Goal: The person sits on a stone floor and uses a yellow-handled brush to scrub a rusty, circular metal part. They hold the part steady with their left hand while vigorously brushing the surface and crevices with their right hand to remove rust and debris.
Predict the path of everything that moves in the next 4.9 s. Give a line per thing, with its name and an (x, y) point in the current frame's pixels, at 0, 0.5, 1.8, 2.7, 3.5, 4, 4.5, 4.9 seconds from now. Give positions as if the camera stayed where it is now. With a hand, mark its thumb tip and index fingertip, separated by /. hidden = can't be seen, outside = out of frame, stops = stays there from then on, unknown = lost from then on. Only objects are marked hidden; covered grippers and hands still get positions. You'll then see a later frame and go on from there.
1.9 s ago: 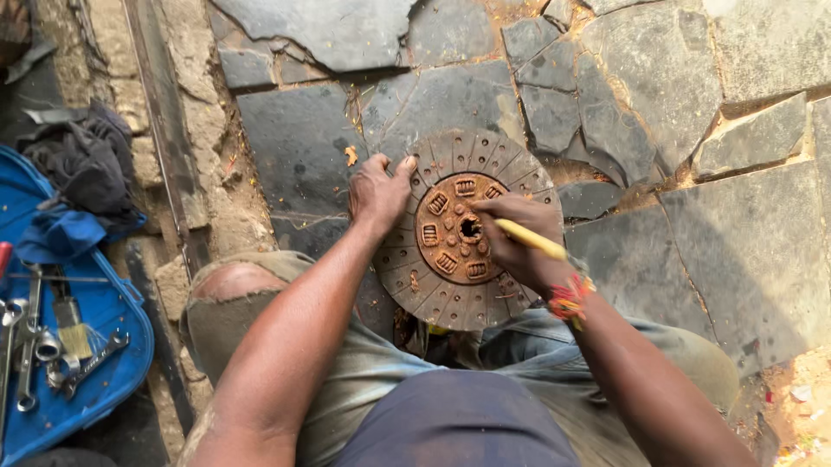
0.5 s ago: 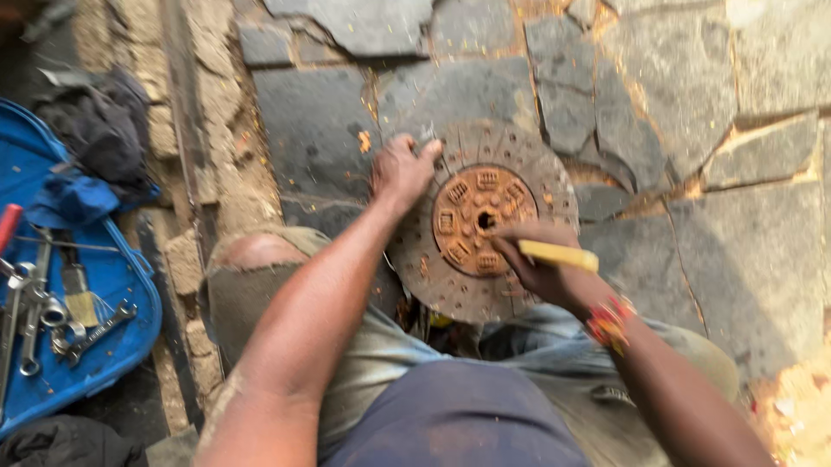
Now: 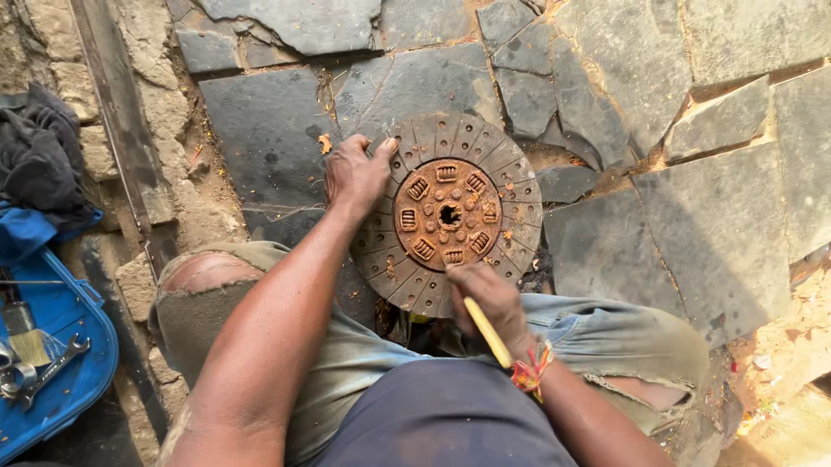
yellow-handled knife: (473, 309) (505, 292) (557, 276) (545, 276) (553, 279) (587, 221) (519, 300) (531, 278)
left hand: (393, 145)/(377, 155) (389, 144)/(373, 159) (388, 142)/(373, 160) (392, 145)/(367, 146) (386, 144)/(361, 148) (383, 141)/(364, 148) (388, 139)/(369, 143) (387, 142)/(371, 151)
right hand: (452, 272)/(449, 271) (476, 275)/(487, 279) (524, 258)/(529, 261) (515, 237)/(521, 249) (511, 260)/(505, 257) (550, 208)/(542, 214) (498, 267)/(495, 263) (507, 239)/(504, 247)

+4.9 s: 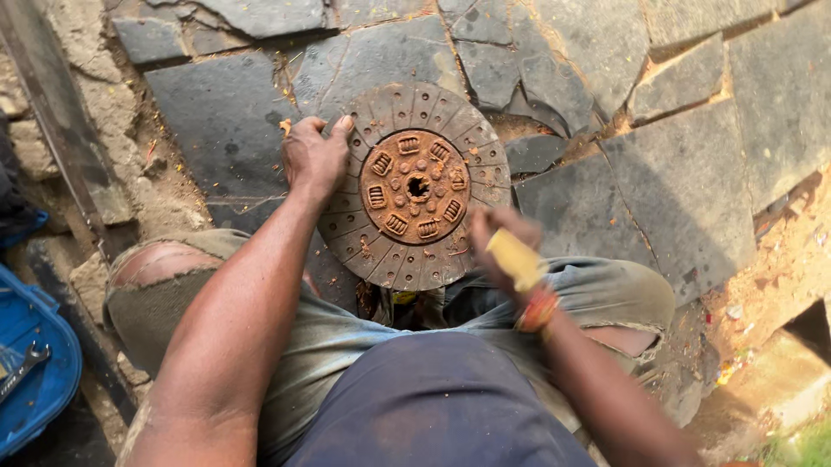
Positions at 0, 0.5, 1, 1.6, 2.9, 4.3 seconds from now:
yellow-handled knife: (504, 248) (538, 202) (515, 237) (527, 185) (491, 190) (497, 212)
left hand: (349, 121)/(335, 132) (353, 119)/(336, 130) (354, 112)/(329, 117) (351, 125)/(338, 139) (352, 130)/(337, 149) (358, 128)/(337, 135)
right hand: (477, 211)/(475, 220) (502, 203)/(500, 200) (470, 232)/(472, 229) (494, 177)/(492, 173) (471, 177)/(468, 169) (463, 200)/(461, 191)

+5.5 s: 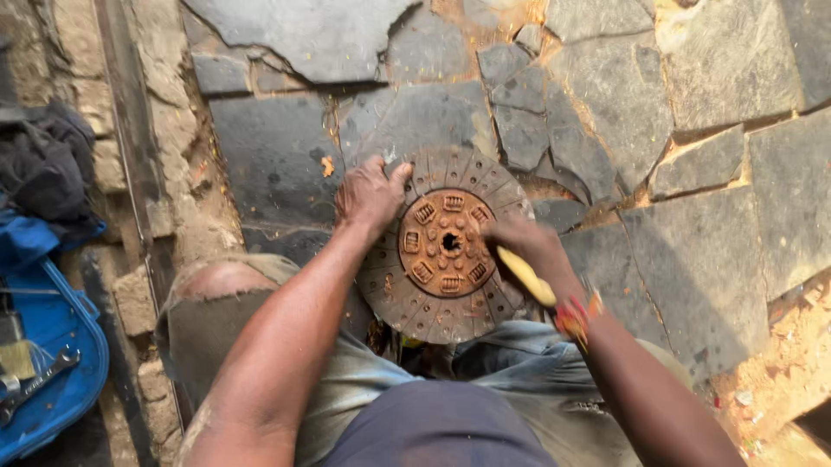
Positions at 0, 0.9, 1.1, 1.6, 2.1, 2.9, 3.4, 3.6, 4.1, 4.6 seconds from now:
yellow-handled knife: (509, 258) (524, 256) (505, 236) (528, 214) (517, 195) (534, 224) (523, 209) (539, 272) (536, 271) (539, 283)
left hand: (408, 167)/(388, 184) (402, 164)/(389, 167) (406, 169)/(389, 169) (404, 169)/(384, 173) (406, 169)/(385, 173) (407, 168)/(386, 177) (408, 168)/(389, 171) (412, 171)/(390, 180) (405, 169)/(389, 181) (404, 167)/(387, 172)
right hand: (498, 249)/(481, 232) (503, 254)/(499, 252) (489, 240)/(479, 229) (494, 230)/(486, 225) (482, 216)/(478, 210) (499, 226)/(499, 220) (493, 214)/(495, 210) (509, 264)/(510, 259) (508, 263)/(504, 259) (499, 275)/(503, 273)

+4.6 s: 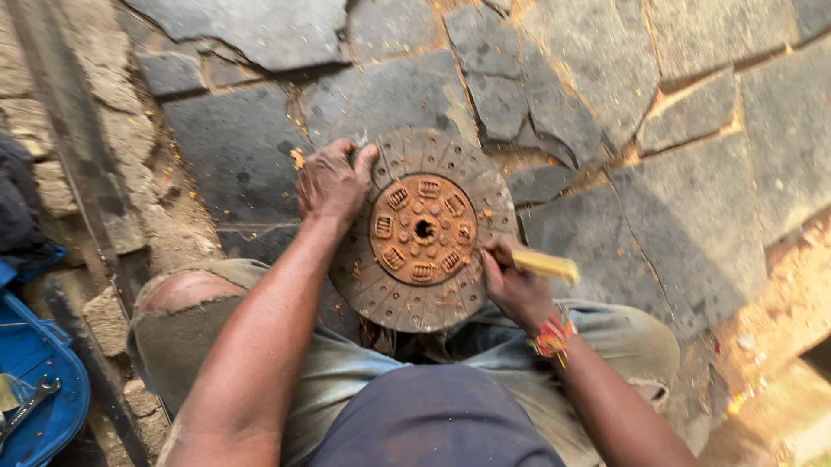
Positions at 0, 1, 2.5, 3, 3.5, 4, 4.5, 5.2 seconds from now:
yellow-handled knife: (523, 259) (526, 165) (538, 235) (534, 191) (553, 204) (551, 205) (486, 248) (515, 209)
left hand: (375, 149)/(360, 155) (373, 146)/(356, 155) (366, 164)/(344, 178) (384, 157)/(354, 130) (398, 169)/(357, 153) (397, 168)/(364, 133) (398, 166)/(367, 138) (400, 171)/(368, 143)
right hand: (482, 254)/(486, 252) (490, 198)/(492, 209) (493, 247)/(492, 253) (503, 211)/(497, 207) (510, 193)/(500, 185) (505, 202)/(500, 202) (459, 224)/(460, 213) (490, 179)/(485, 174)

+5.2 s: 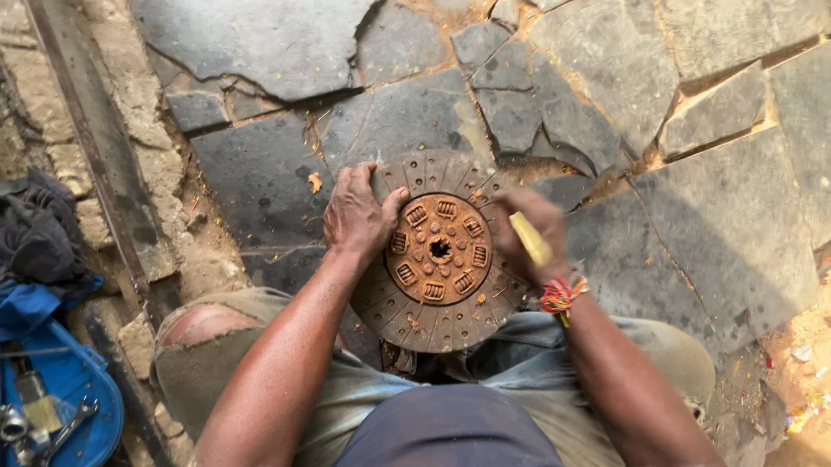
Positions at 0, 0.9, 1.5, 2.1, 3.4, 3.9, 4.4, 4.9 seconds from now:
yellow-handled knife: (522, 227) (583, 191) (563, 213) (551, 197) (502, 249) (540, 228) (488, 253) (544, 220)
right hand: (494, 198)/(489, 194) (526, 195)/(523, 195) (520, 233)/(515, 230) (509, 203)/(500, 197) (469, 234)/(469, 224) (486, 215)/(483, 210) (466, 239)/(463, 233) (495, 221)/(491, 217)

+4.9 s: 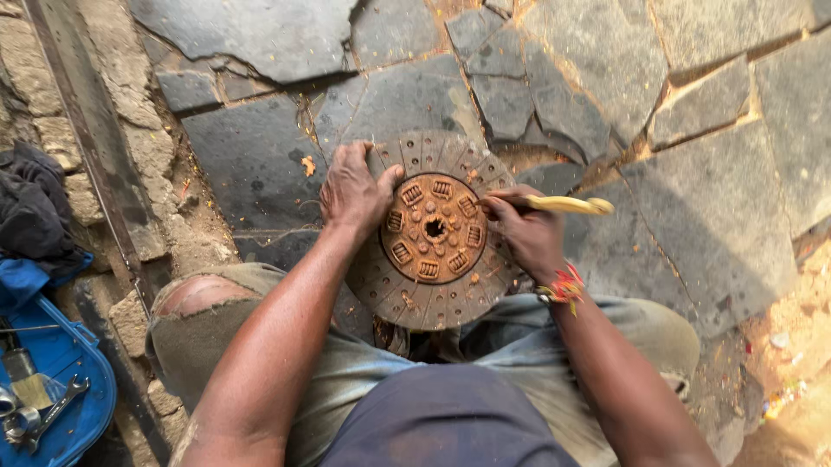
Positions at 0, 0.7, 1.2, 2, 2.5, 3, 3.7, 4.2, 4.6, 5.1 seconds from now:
yellow-handled knife: (539, 202) (526, 216) (536, 186) (530, 194) (550, 196) (514, 282) (516, 287) (552, 276) (575, 291) (535, 296)
right hand: (492, 203)/(488, 199) (483, 213)/(480, 208) (499, 192)/(496, 192) (484, 201)/(480, 199) (511, 185)/(510, 191) (479, 259)/(482, 257) (475, 277)/(478, 270) (509, 278)/(513, 274) (533, 291)/(530, 258) (527, 283)/(526, 272)

